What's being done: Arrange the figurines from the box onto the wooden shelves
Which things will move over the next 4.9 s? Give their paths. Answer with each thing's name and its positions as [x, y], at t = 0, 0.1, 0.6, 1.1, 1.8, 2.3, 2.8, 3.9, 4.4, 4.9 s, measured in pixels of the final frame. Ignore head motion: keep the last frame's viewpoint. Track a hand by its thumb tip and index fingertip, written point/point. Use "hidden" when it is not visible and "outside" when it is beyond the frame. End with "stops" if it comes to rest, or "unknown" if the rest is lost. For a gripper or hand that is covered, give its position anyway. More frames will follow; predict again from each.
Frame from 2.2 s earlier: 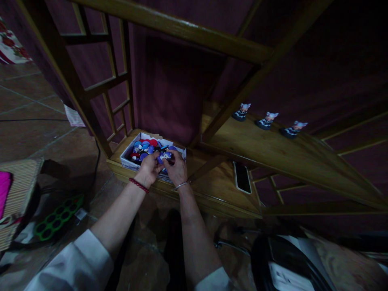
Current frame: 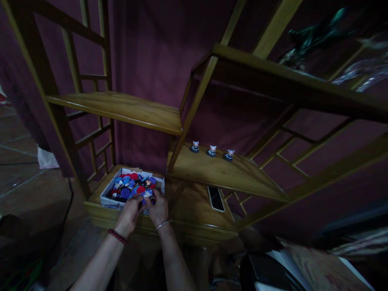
blue and white figurine with round blue base: [147, 195] [148, 196] [158, 217] [184, 234] [218, 219] [213, 181] [212, 165] [201, 153] stops
left hand: [145, 198]/[145, 195] [146, 202]/[146, 199] [154, 225]/[155, 219] [182, 251]/[182, 239] [220, 247]/[218, 217] [215, 196]/[213, 178] [204, 175]/[208, 165] [194, 166]/[202, 158] [195, 166]/[199, 156] [196, 165]/[197, 157]
right hand: [148, 199]/[148, 190] [149, 201]/[149, 191] [159, 220]/[158, 209] [185, 236]/[181, 221] [222, 230]/[217, 211] [213, 184]/[210, 175] [211, 167]/[209, 161] [200, 156]/[198, 153] stops

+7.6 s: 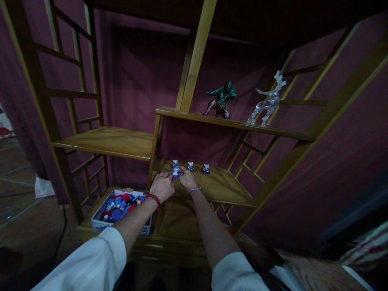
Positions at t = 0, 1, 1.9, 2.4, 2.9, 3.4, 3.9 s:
left hand: [171, 183]/[174, 177] [171, 182]/[173, 177] [171, 183]/[174, 178] [171, 183]/[174, 178] [172, 183]/[173, 179] [169, 188]/[171, 185] [161, 214]/[168, 192]

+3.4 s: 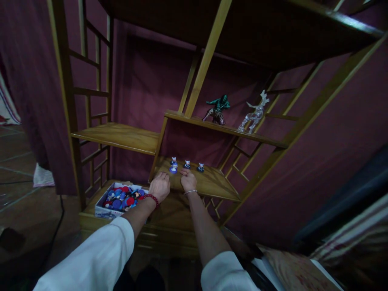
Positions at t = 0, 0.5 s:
left hand: [169, 181]/[171, 179] [161, 201]/[168, 184]

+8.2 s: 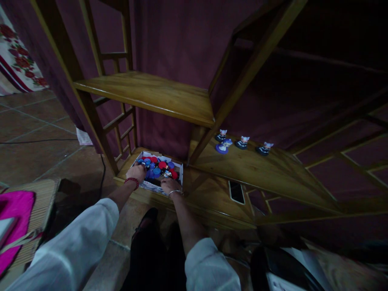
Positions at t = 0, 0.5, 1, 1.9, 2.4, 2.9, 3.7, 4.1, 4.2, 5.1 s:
blue and white figurine with round blue base: hidden hidden hidden hidden hidden [163, 178] [161, 180] [161, 180] [162, 181] [165, 186]
left hand: [145, 169]/[144, 170] [144, 170]/[146, 170] [145, 169]/[146, 162] [152, 176]/[156, 176] [154, 176]/[156, 173] [151, 177]/[151, 172] [153, 179]/[154, 177] [156, 179]/[155, 177] [157, 178]/[156, 174] [162, 194]/[161, 184]

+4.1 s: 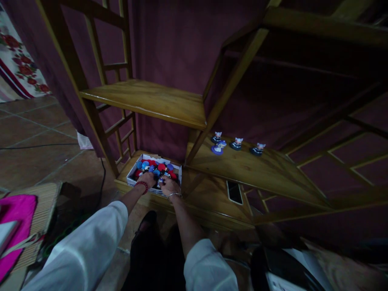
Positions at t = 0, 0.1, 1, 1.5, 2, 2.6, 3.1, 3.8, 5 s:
blue and white figurine with round blue base: [161, 182] [161, 182] [164, 187] [164, 205] [151, 262] outside hidden outside outside
left hand: [155, 181]/[154, 179] [156, 180]/[156, 177] [161, 194]/[160, 185] [158, 219]/[159, 204] outside/[143, 263] outside unknown
right hand: [161, 183]/[161, 179] [161, 182]/[161, 178] [168, 187]/[169, 179] [169, 202]/[169, 191] [163, 251]/[165, 229] outside unknown

